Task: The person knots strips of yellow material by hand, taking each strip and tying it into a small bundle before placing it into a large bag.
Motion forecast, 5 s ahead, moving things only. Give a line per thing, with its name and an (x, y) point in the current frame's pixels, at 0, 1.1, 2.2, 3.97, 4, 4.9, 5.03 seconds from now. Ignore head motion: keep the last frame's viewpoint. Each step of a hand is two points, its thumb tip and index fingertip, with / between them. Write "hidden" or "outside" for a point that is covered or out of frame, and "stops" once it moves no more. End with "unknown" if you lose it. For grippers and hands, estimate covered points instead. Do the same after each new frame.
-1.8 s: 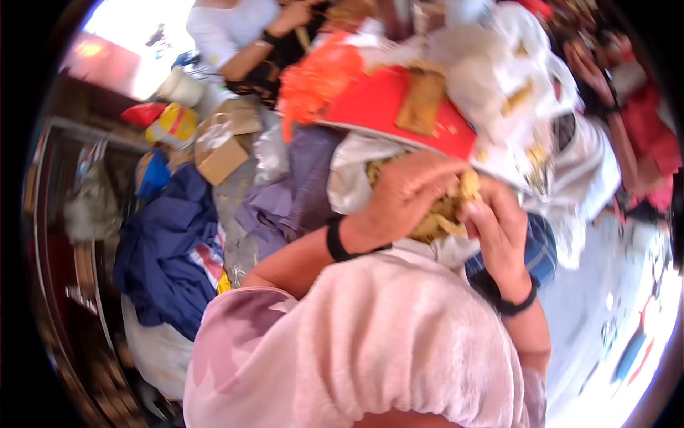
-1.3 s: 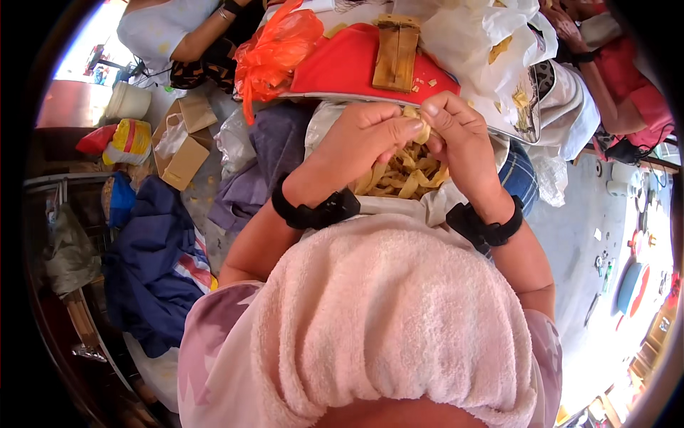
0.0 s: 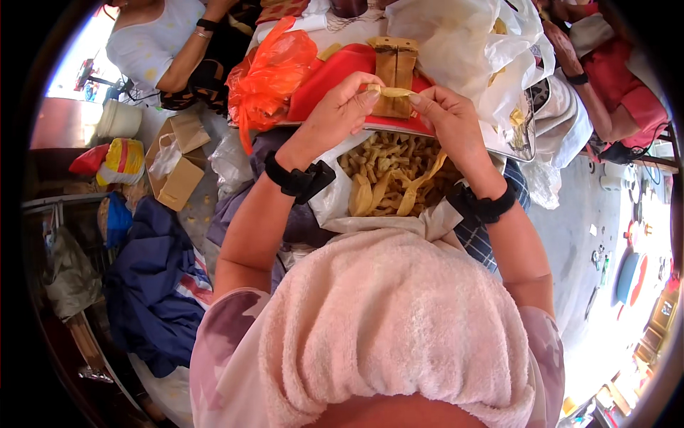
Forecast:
long yellow strip: (397, 93) (369, 167) (395, 136) (380, 130) (379, 128) (411, 91) (414, 90)
small yellow knot: hidden hidden hidden hidden hidden (375, 96) (367, 108)
left hand: (377, 92)/(385, 91) (377, 123)/(398, 134) (382, 136)/(394, 125) (360, 120)/(367, 109) (359, 115)/(366, 105) (372, 93)/(365, 90) (369, 110)/(364, 103)
right hand: (414, 97)/(418, 111) (376, 172)/(373, 162) (418, 152)/(406, 138) (389, 143)/(390, 156) (387, 143)/(388, 154) (419, 90)/(421, 94) (423, 100)/(424, 98)

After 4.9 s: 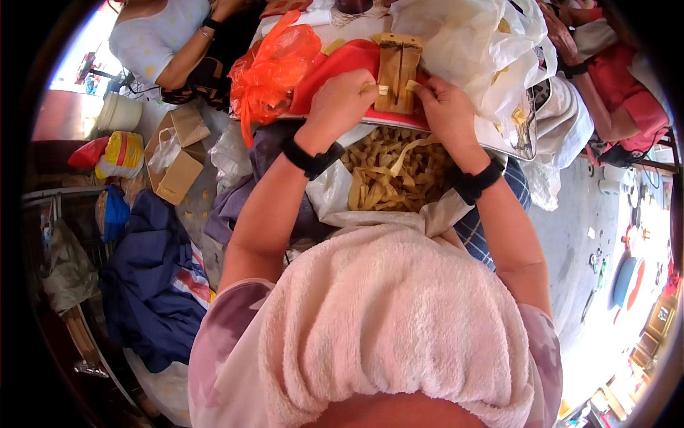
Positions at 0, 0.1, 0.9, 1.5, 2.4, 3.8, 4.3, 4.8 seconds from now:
long yellow strip: (413, 87) (416, 85) (395, 127) (390, 128) (413, 115) (398, 80) (394, 90) (382, 125)
small yellow knot: (377, 90) (369, 102) hidden hidden hidden hidden hidden hidden
left hand: (373, 87)/(367, 84) (371, 104)/(366, 97) (385, 123)/(400, 125) (373, 111)/(405, 97) (400, 121)/(399, 113) (384, 79)/(388, 79) (378, 92)/(371, 90) (388, 135)/(405, 144)
right hand: (421, 85)/(423, 90) (424, 95)/(426, 93) (399, 118)/(393, 118) (403, 116)/(388, 126) (432, 109)/(433, 124) (416, 80)/(421, 85) (411, 89)/(418, 87) (390, 138)/(387, 122)

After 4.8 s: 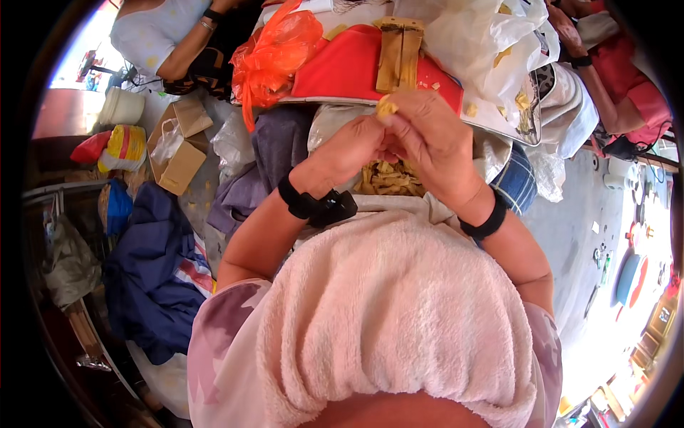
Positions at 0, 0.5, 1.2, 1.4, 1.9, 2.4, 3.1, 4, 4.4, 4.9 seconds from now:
long yellow strip: (386, 107) (403, 117) (407, 100) (393, 126) (409, 93) (414, 101) (390, 108) (413, 80) (374, 126) (389, 145)
left hand: (393, 117)/(410, 127) (401, 141)/(411, 136) (395, 103)/(400, 82) (380, 100)/(384, 91) (411, 113)/(399, 90) (374, 99)/(370, 89) (372, 95)/(377, 87) (371, 67)/(367, 69) (385, 118)/(396, 129) (389, 105)/(415, 138)
right hand: (394, 119)/(391, 102) (402, 102)/(405, 110) (418, 117)/(419, 92) (408, 153)/(395, 128) (420, 97)/(408, 104) (465, 87)/(447, 104) (392, 127)/(399, 131) (421, 74)/(426, 76) (389, 132)/(388, 114) (402, 140)/(396, 119)

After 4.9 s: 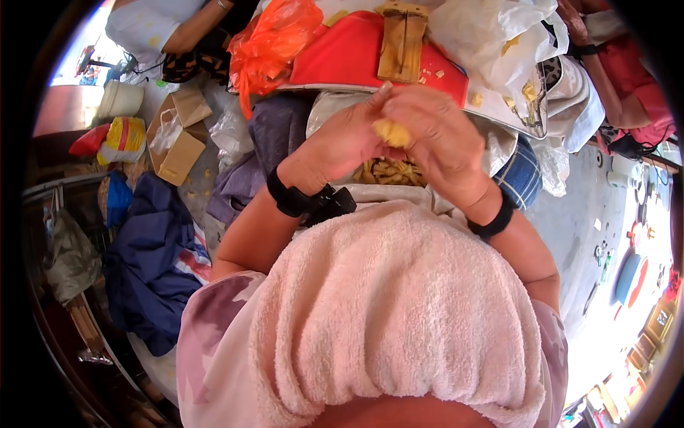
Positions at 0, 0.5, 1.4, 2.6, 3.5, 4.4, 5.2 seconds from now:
long yellow strip: (392, 133) (407, 111) (399, 113) (424, 96) (401, 69) (433, 60) (362, 130)
left hand: (392, 91)/(419, 126) (412, 137)/(419, 139) (379, 106)/(395, 84) (376, 90)/(372, 79) (390, 76)/(395, 68) (372, 60)/(380, 58) (395, 133)/(408, 126)
right hand: (406, 128)/(400, 106) (408, 92)/(399, 98) (407, 103)/(393, 115) (496, 85)/(461, 103) (424, 75)/(429, 78) (422, 64)/(429, 71) (385, 135)/(378, 118)

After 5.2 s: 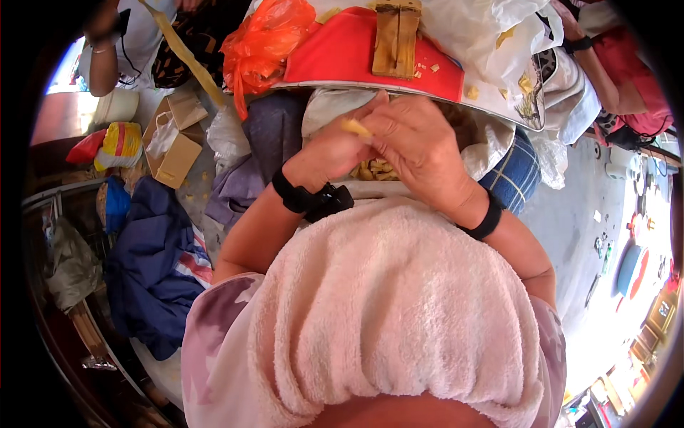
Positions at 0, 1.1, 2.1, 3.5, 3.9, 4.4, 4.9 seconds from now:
long yellow strip: (356, 127) (384, 103) (399, 95) (403, 107) (391, 118) (398, 93) (406, 108)
left hand: (390, 129)/(403, 122) (366, 59)/(397, 33) (403, 111)/(393, 106) (370, 95)/(380, 116) (368, 100)/(368, 124) (361, 91)/(355, 85) (384, 113)/(396, 94)
right hand: (379, 131)/(371, 115) (394, 67)/(366, 59) (414, 83)/(411, 85) (411, 117)/(410, 106) (413, 141)/(410, 142) (427, 109)/(429, 127) (404, 116)/(405, 135)

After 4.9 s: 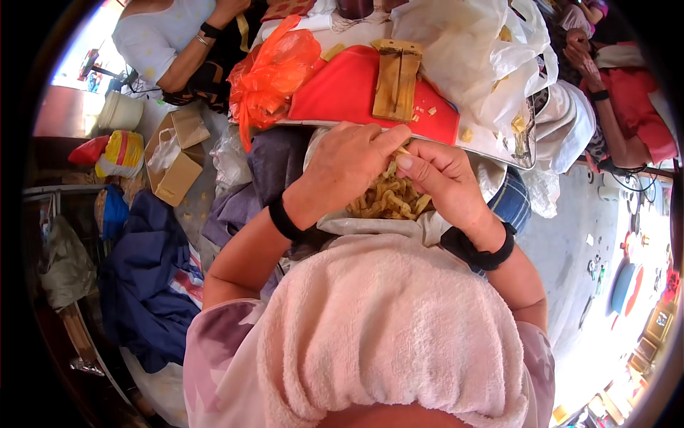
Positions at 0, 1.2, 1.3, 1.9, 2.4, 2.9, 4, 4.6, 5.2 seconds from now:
long yellow strip: (403, 151) (419, 95) (420, 94) (394, 139) (387, 143) (402, 131) (399, 146) (433, 151) (400, 152)
left hand: (382, 153)/(394, 135) (369, 94)/(371, 99) (367, 97)/(372, 102) (390, 158)/(407, 168) (382, 121)/(407, 122) (397, 141)/(410, 149) (392, 146)/(391, 135) (398, 155)/(401, 148) (384, 152)/(396, 138)
right hand: (401, 160)/(401, 177) (418, 97)/(422, 104) (420, 98)/(424, 106) (403, 148)/(401, 130) (395, 149)/(380, 143) (406, 114)/(404, 113) (415, 160)/(405, 156) (482, 105)/(457, 126) (397, 158)/(402, 171)

